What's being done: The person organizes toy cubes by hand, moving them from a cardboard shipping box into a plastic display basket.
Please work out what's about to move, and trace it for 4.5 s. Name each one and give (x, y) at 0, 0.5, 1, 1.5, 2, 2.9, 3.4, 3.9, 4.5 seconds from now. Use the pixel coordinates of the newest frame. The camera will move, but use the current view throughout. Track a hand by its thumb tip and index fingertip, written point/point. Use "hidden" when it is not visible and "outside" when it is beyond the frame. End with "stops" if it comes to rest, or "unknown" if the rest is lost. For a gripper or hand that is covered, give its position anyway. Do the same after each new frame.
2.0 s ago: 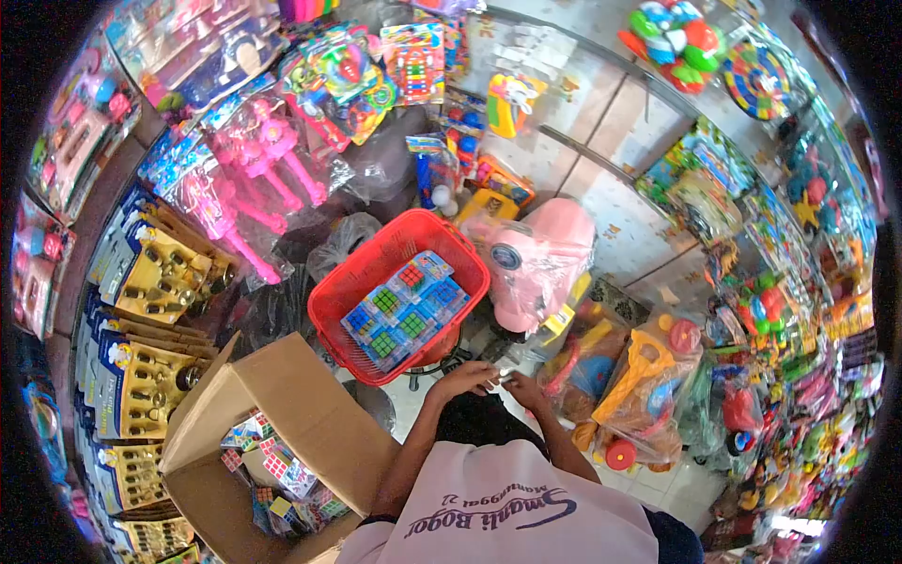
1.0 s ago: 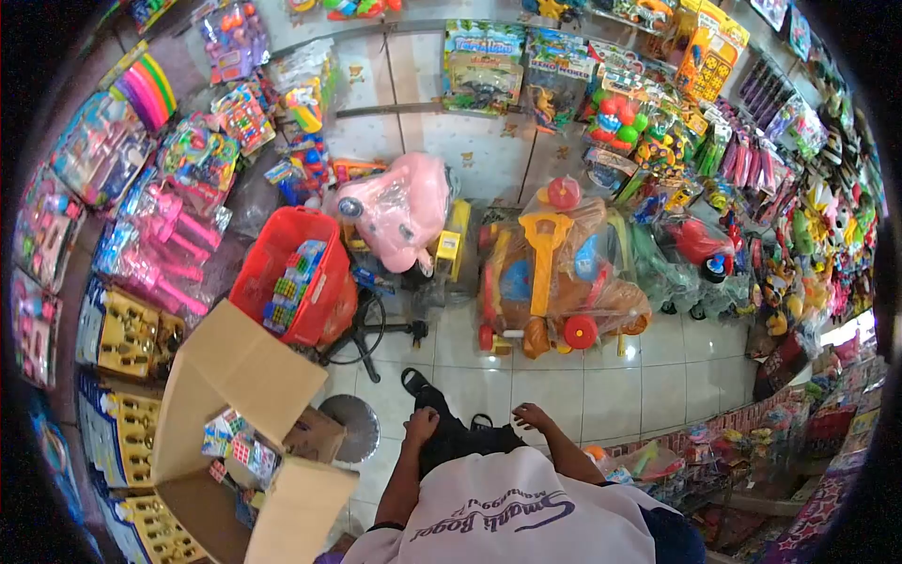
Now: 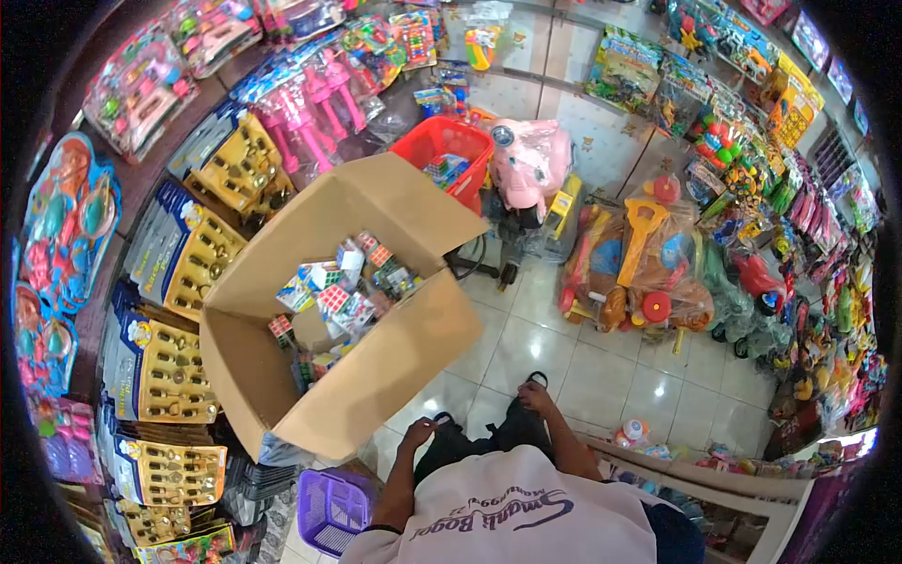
orange-faced puzzle cube in white pack: (340, 303) (340, 303) (340, 303) (340, 303) (329, 304) (318, 303) (297, 297) (279, 300) (261, 290)
orange-faced Magic Cube pack: hidden (396, 322) (396, 322) (396, 322) (396, 322) (396, 322) (396, 322) (398, 338) (306, 338)
left hand: (440, 424)/(435, 424) (395, 450)/(404, 433) (278, 345)/(282, 329) (293, 359)/(293, 350) (301, 339)/(305, 325) (305, 318)/(300, 278) (265, 312)/(272, 282) (256, 321)/(253, 303) (243, 312)/(250, 297)
right hand: (519, 389)/(518, 389) (456, 412)/(458, 409) (338, 333)/(346, 321) (323, 333)/(325, 316) (340, 323)/(332, 291) (293, 290)/(308, 285) (290, 276)/(291, 281) (383, 343)/(380, 337) (317, 327)/(321, 319)

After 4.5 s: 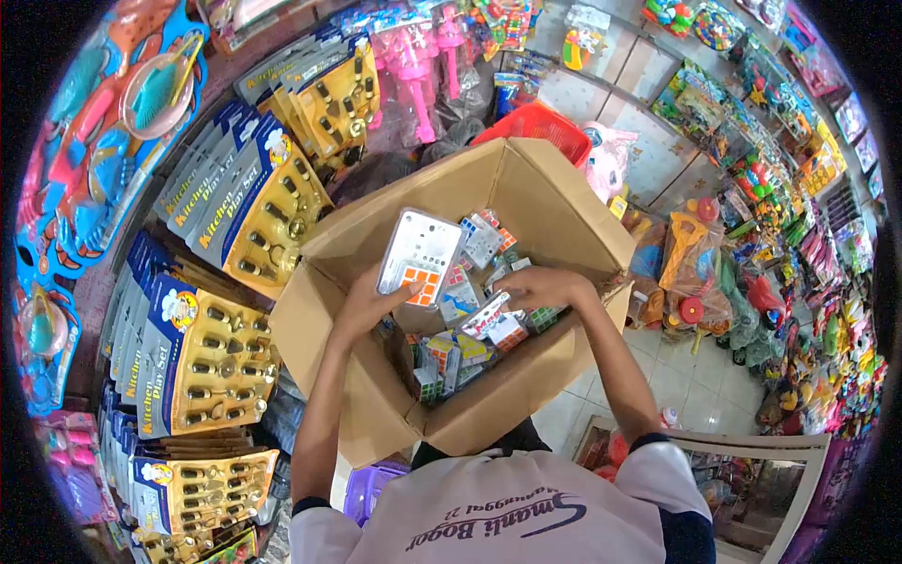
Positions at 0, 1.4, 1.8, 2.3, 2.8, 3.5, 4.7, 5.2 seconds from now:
orange-faced puzzle cube in white pack: (419, 259) (685, 253) (657, 172) (603, 123) (570, 135) (515, 186) (516, 196) (516, 195)
orange-faced Magic Cube pack: (496, 323) (709, 296) (692, 203) (642, 131) (632, 120) (574, 126) (540, 172) (540, 175)
left hand: (416, 288)/(410, 267) (708, 294)/(696, 283) (681, 193)/(668, 194) (627, 127)/(615, 131) (583, 126)/(579, 128) (525, 176)/(521, 175) (544, 194)/(527, 179) (545, 192)/(529, 177)
right hand: (507, 310)/(499, 300) (718, 277)/(709, 271) (701, 186)/(698, 173) (650, 157)/(647, 125) (644, 137)/(634, 119) (589, 136)/(576, 122) (557, 179)/(541, 163) (559, 181)/(541, 167)

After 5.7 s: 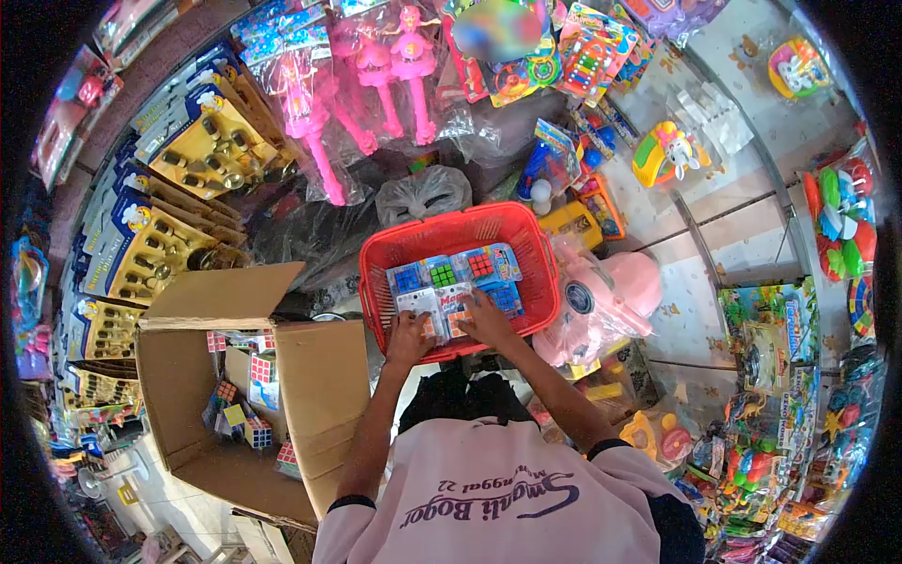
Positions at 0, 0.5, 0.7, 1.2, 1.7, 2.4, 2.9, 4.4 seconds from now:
left hand: (435, 342)/(428, 314) (438, 336)/(427, 311) (452, 328)/(444, 314) (510, 422)/(500, 425) (437, 456)/(430, 451) (385, 487)/(385, 483) (289, 495)/(288, 489) (228, 413)/(227, 396)
right hand: (458, 326)/(466, 298) (461, 321)/(472, 297) (470, 318)/(478, 299) (519, 397)/(519, 392) (518, 459)/(518, 464) (463, 459)/(467, 458) (376, 486)/(383, 480) (250, 411)/(253, 388)

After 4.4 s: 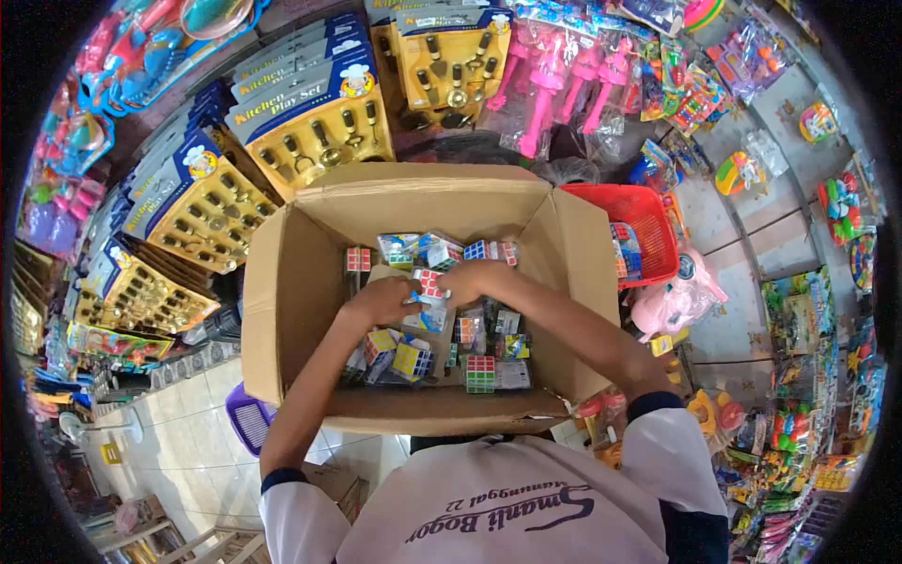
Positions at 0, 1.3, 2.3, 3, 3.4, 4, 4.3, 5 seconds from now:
red-faced puzzle cube in blue-yellow pack: (428, 295) (419, 268) (391, 241) (399, 248) (403, 249) (407, 243) (418, 256) (502, 362)
green-faced Magic Cube pack: (483, 252) (483, 252) (483, 252) (475, 261) (469, 253) (513, 263) (546, 287) (575, 407)
left hand: (422, 309)/(415, 293) (403, 242)/(413, 244) (375, 235)/(382, 231) (383, 229)/(393, 232) (389, 232)/(395, 238) (400, 223)/(371, 192) (413, 246)/(417, 223) (557, 393)/(558, 364)
right hand: (447, 311)/(447, 291) (435, 272)/(442, 261) (439, 238)/(447, 239) (477, 269)/(475, 264) (470, 247)/(470, 249) (540, 241)/(543, 236) (583, 243)/(583, 243) (643, 377)/(633, 379)

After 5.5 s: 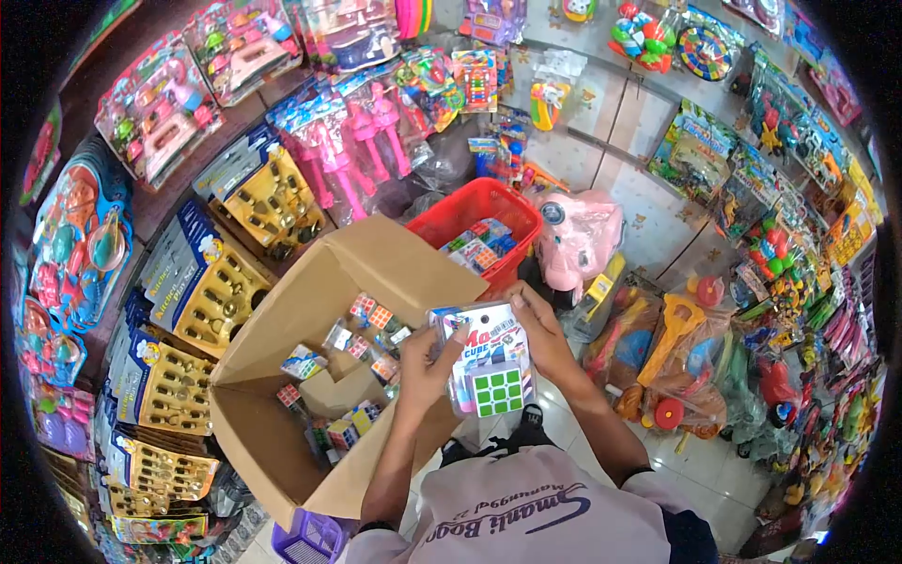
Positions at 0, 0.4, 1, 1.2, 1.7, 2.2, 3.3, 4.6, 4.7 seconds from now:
red-faced puzzle cube in blue-yellow pack: (444, 331) (535, 259) (538, 236) (518, 226) (477, 206) (464, 220) (458, 225) (471, 214) (474, 211)
green-faced Magic Cube pack: (490, 361) (603, 255) (592, 207) (567, 178) (521, 156) (501, 202) (500, 204) (499, 168) (499, 168)
left hand: (463, 332)/(459, 336) (546, 259)/(546, 271) (549, 232)/(545, 249) (534, 202)/(532, 217) (470, 203)/(462, 195) (460, 223)/(450, 214) (451, 227)/(444, 218) (463, 214)/(458, 205) (468, 210)/(463, 199)
right hand: (516, 301)/(504, 311) (611, 268)/(608, 247) (584, 265)/(583, 230) (564, 235)/(562, 206) (526, 199)/(526, 185) (509, 245)/(504, 226) (511, 251)/(501, 236) (489, 199)/(482, 215) (494, 199)/(482, 218)

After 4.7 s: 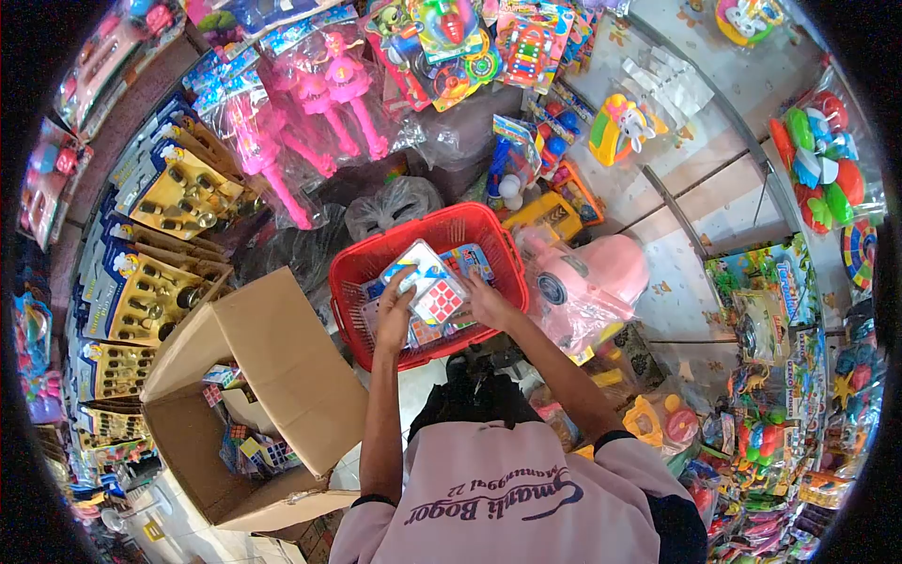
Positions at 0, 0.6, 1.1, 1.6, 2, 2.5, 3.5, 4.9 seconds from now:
red-faced puzzle cube in blue-yellow pack: (428, 285) (467, 281) (473, 266) stops
left hand: (416, 290)/(416, 267) (400, 315)/(391, 306) (405, 339)/(396, 324) (453, 325)/(443, 294) (458, 334)/(450, 303) stops
right hand: (466, 270)/(445, 282) (490, 275)/(472, 284) (479, 281)/(486, 263) (481, 289)/(495, 267) (481, 290)/(492, 267) (476, 295)/(487, 271) (478, 311)/(486, 272) (476, 281)/(482, 255)

